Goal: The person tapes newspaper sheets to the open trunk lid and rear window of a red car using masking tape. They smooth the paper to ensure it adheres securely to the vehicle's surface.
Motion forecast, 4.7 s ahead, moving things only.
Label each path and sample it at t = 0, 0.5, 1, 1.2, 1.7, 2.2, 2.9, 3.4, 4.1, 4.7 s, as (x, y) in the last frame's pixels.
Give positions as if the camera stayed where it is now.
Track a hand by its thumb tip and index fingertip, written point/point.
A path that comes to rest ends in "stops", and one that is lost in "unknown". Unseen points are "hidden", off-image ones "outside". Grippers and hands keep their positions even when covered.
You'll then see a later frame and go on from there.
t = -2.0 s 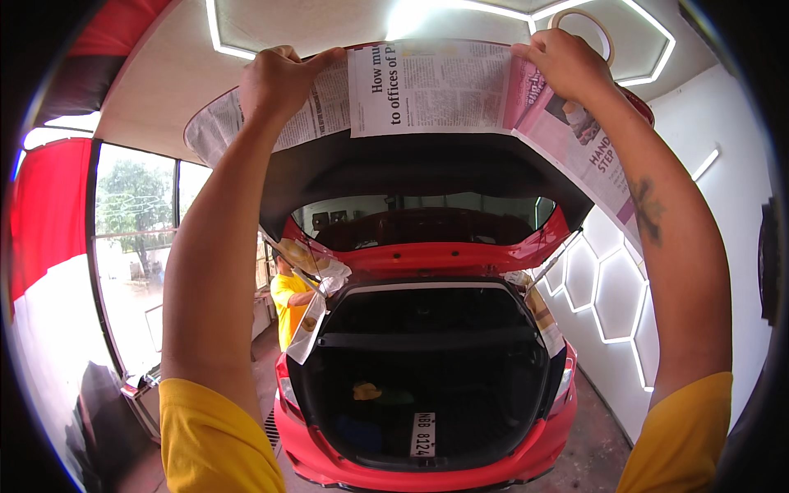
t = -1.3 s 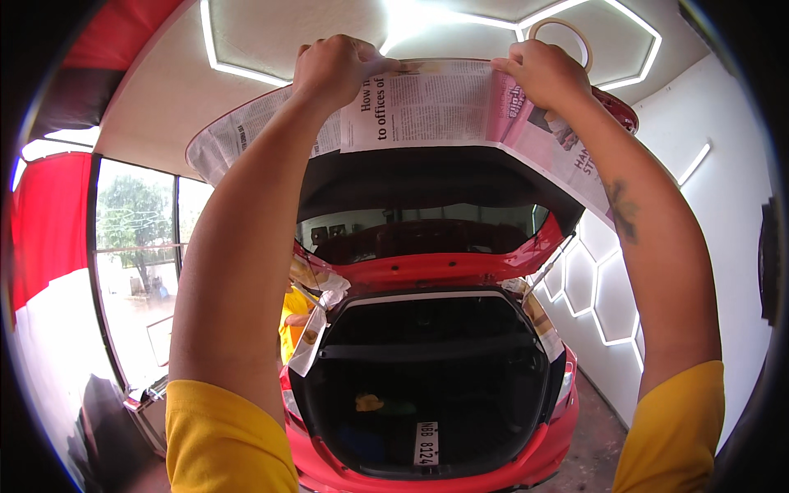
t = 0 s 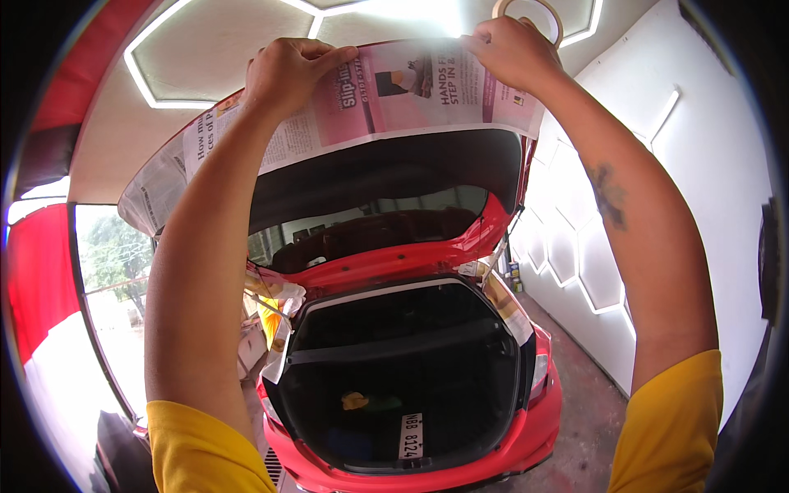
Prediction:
roll of masking tape: (528, 23) (557, 31) (579, 52) (563, 42) (560, 55) (570, 87) (587, 318) (584, 393) outside hidden
newspaper sheet with pink advert: (323, 101) (326, 109) (341, 94) (340, 83) (350, 81) (355, 78) (308, 107) stops
left hand: (354, 53)/(333, 60) (421, 43)/(398, 48) (448, 41)/(430, 44) (456, 45)/(433, 41) (490, 47)/(468, 44) (496, 51)/(466, 53) (591, 126)/(571, 97) (577, 427)/(580, 389) outside outside
right hand: (465, 39)/(485, 51) (463, 37)/(489, 42) (529, 50)/(529, 46) (517, 53)/(514, 50) (509, 52)/(511, 58) (505, 57)/(513, 79) (586, 335)/(600, 282) (573, 430)/(594, 370) outside outside

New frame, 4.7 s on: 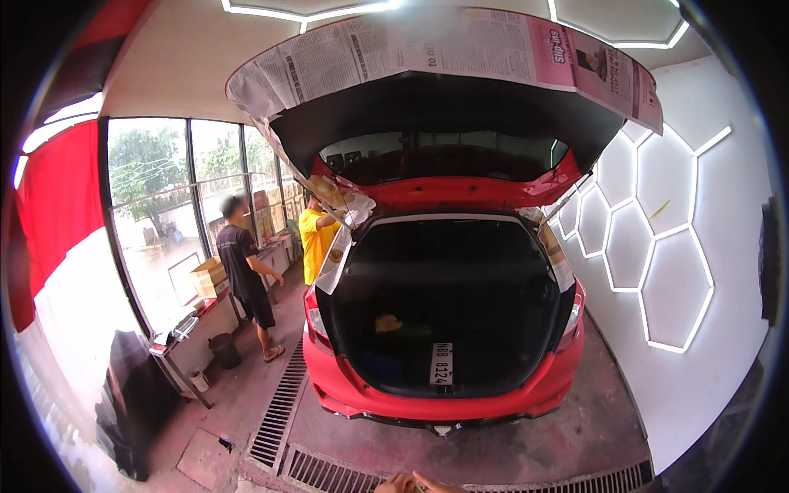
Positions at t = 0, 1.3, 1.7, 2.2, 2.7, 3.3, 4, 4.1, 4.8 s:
roll of masking tape: hidden (496, 364) (505, 274) outside outside outside outside outside (440, 21)
left hand: (414, 487)/(412, 477) (454, 375)/(447, 376) (438, 311)/(432, 298) (456, 76)/(442, 30) (448, 90)/(432, 43) (444, 90)/(432, 42) (441, 88)/(436, 42) (441, 89)/(436, 42) (439, 91)/(435, 50)
right hand: outside/(418, 473) (472, 380)/(477, 364) (487, 267)/(491, 263) (466, 15)/outside (422, 18)/(422, 1) (408, 26)/(416, 9) (408, 10)/(418, 5) (407, 12)/(417, 6) (398, 41)/(399, 34)

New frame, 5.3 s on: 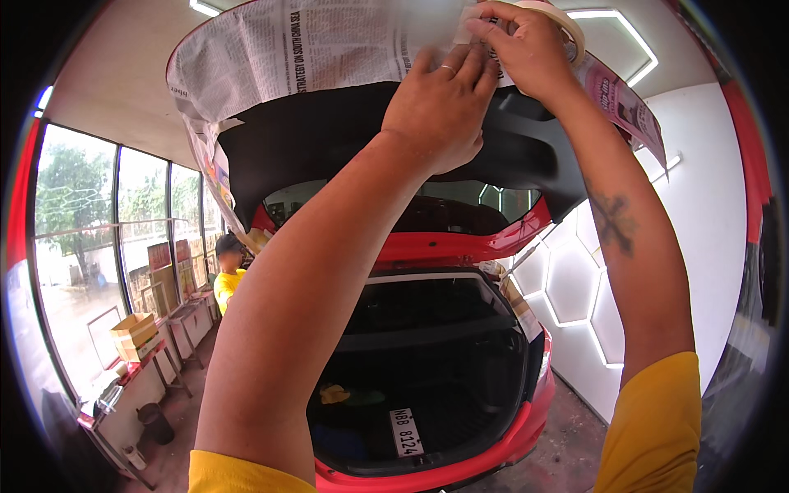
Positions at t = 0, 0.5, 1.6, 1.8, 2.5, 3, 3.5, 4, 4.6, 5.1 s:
roll of masking tape: (551, 33) (541, 33) (567, 37) (561, 35) (563, 31) (571, 30) (669, 137) (625, 243) (630, 260) (620, 286)
left hand: (472, 119)/(489, 61) (470, 116)/(487, 62) (467, 118)/(487, 66) (465, 115)/(487, 62) (463, 111)/(486, 63) (470, 118)/(489, 72) (447, 208)/(471, 175) (619, 275)/(624, 229) (615, 304)/(631, 252) (595, 291)/(602, 276)
right hand: (476, 24)/(481, 21) (462, 23)/(468, 22) (458, 27)/(477, 11) (462, 23)/outside (465, 4)/(479, 6) (464, 9)/(501, 8) (597, 117)/(605, 106) (621, 275)/(638, 187) (614, 307)/(631, 230) (609, 330)/(610, 266)

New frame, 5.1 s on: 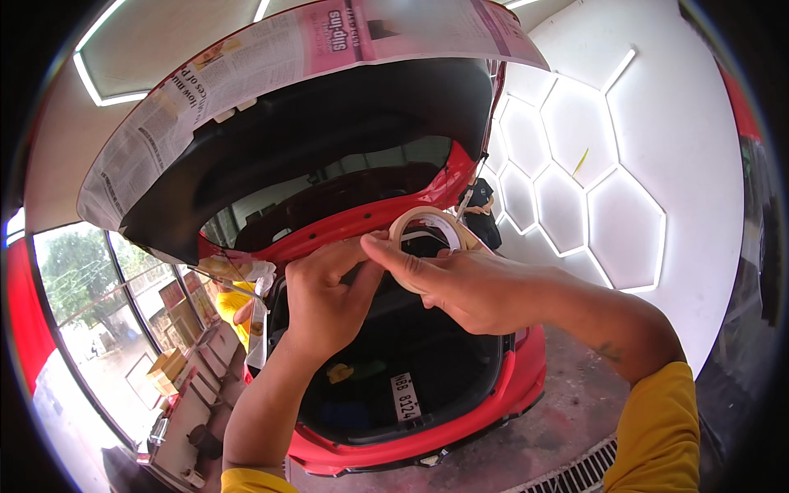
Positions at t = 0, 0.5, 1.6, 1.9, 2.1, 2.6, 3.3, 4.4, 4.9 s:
roll of masking tape: (429, 248) (539, 230) (587, 119) (594, 96) (544, 96) (536, 80) (518, 56) (512, 82) (499, 75)
newspaper sheet with pink advert: (306, 41) (306, 41) (306, 41) (311, 64) (308, 64) (299, 44) (279, 32) (264, 44) (263, 39)
left hand: (381, 264)/(385, 244) (503, 242)/(494, 237) (558, 133)/(570, 106) (477, 28)/(508, 32) (486, 39)/(513, 32) (457, 29)/(470, 15) (471, 36)/(467, 24) (461, 44)/(456, 28) (466, 44)/(458, 28)
right hand: (439, 303)/(369, 235) (545, 233)/(543, 197) (575, 146)/(567, 145) (566, 78)/(562, 74) (518, 67)/(525, 52) (507, 67)/(533, 44) (480, 41)/(499, 23) (483, 50)/(474, 47) (468, 32)/(454, 36)

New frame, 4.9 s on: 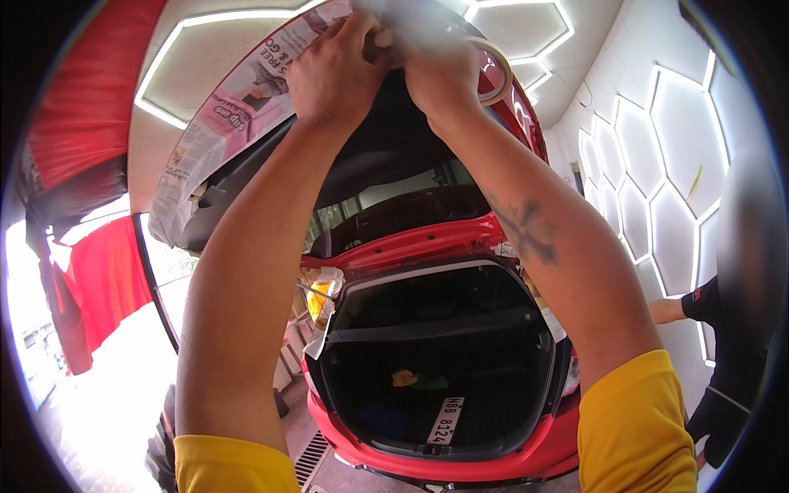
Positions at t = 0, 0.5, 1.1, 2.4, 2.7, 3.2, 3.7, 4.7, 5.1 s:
roll of masking tape: (480, 71) (492, 54) (569, 74) hidden hidden outside hidden hidden (288, 397)
left hand: (395, 49)/(371, 34) (374, 21)/(347, 26) (403, 60)/(387, 35) outside outside outside outside (223, 445)/(225, 448) (266, 427)/(266, 429)
right hand: (390, 32)/(392, 40) (385, 30)/(426, 52) (498, 63)/(523, 80) unknown

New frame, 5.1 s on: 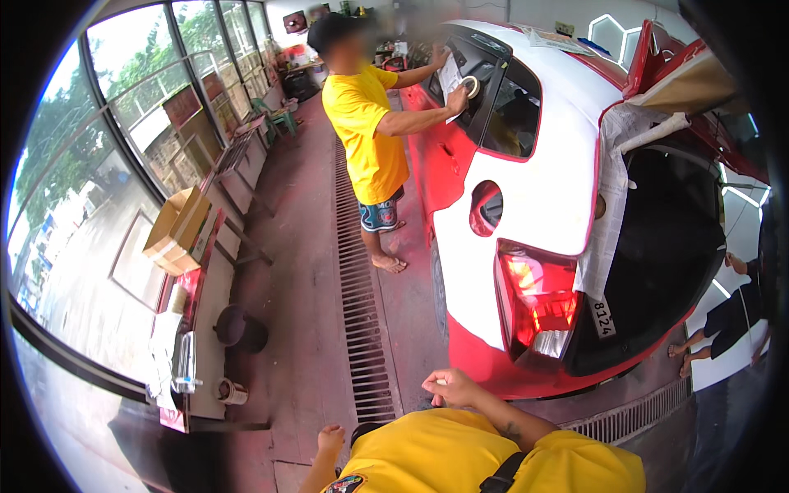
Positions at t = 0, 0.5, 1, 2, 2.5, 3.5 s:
roll of masking tape: (440, 383) (428, 286) (414, 201) (516, 241) (484, 277) (492, 241)
left hand: (340, 428)/(338, 427) (318, 358)/(322, 355) (338, 245)/(338, 249) (555, 46)/(555, 45) (565, 48)/(562, 52) (465, 50)/(466, 51)
right hand: (425, 387)/(425, 391) (412, 271)/(411, 279) (397, 209)/(399, 212) (480, 228)/(499, 219) (469, 258)/(489, 260) (468, 238)/(482, 232)

